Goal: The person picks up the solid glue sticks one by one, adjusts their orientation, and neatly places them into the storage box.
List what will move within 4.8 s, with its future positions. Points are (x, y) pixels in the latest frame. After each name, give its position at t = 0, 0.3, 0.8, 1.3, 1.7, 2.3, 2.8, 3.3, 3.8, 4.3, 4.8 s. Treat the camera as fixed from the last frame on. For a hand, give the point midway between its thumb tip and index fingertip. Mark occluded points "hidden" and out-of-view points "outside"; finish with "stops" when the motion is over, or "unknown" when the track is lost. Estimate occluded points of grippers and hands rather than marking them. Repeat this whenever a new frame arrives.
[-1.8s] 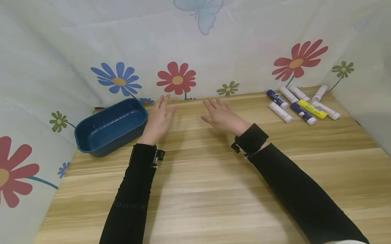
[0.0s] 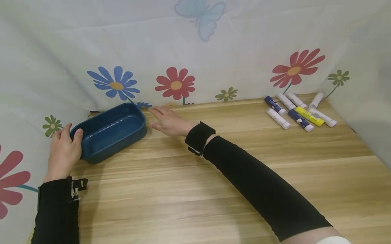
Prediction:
blue plastic storage box: (110, 132) (110, 132) (108, 132) (108, 131) (113, 130) (130, 127) (152, 127) (170, 124) (183, 122) (193, 122) (207, 125)
left hand: (80, 126) (77, 129) (80, 132) (80, 136) (84, 133) (102, 129) (124, 127) (141, 120) (154, 118) (163, 116) (177, 120)
right hand: (155, 118) (148, 117) (145, 117) (144, 118) (149, 118) (168, 114) (188, 115) (207, 116) (219, 113) (229, 110) (242, 112)

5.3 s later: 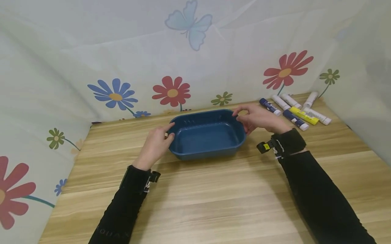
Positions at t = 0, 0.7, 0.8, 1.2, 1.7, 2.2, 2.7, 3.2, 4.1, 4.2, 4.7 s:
left hand: (178, 128) (182, 131) (182, 131) (184, 136) stops
right hand: (237, 118) (239, 119) (239, 119) (239, 122) (239, 121) (240, 121) (240, 121) (240, 120) (274, 110) (273, 112) (268, 115)

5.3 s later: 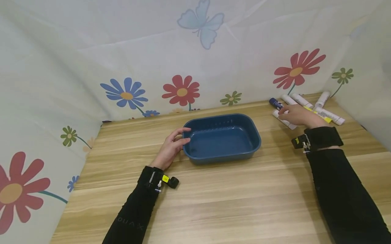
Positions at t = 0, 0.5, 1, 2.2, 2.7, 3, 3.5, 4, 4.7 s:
white glue stick: (285, 120) (285, 120) (284, 120) (275, 120) (268, 114) (264, 114) (245, 119) (233, 127) (219, 132)
right hand: (279, 115) (277, 115) (277, 116) (271, 116) (263, 110) (259, 108) (240, 114) (228, 123) (215, 128)

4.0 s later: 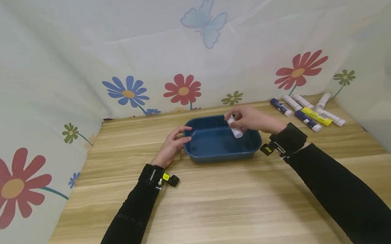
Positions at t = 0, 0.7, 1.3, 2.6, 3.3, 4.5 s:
white glue stick: (235, 127) (220, 131) (210, 132) (197, 140) (193, 144) (194, 143)
right hand: (229, 123) (216, 128) (207, 129) (194, 138) (194, 137) (197, 134)

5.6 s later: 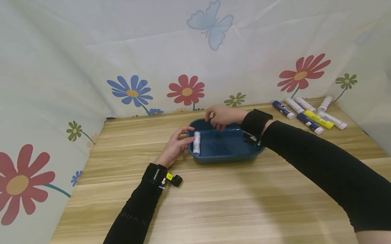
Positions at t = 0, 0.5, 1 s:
right hand: (211, 122) (219, 102) (248, 84)

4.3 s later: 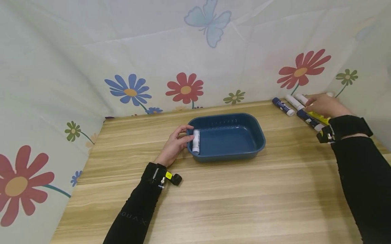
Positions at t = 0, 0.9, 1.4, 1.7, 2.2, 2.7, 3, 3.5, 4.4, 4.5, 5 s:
dark blue glue stick: (310, 120) (310, 120) (310, 120) (310, 120) (310, 119) (310, 117) (308, 114) (298, 110) (285, 105) (284, 105) (273, 104)
right hand: (304, 109) (305, 112) (304, 114) (304, 115) (305, 114) (303, 113) (302, 110) (292, 106) (281, 101) (280, 102) (269, 102)

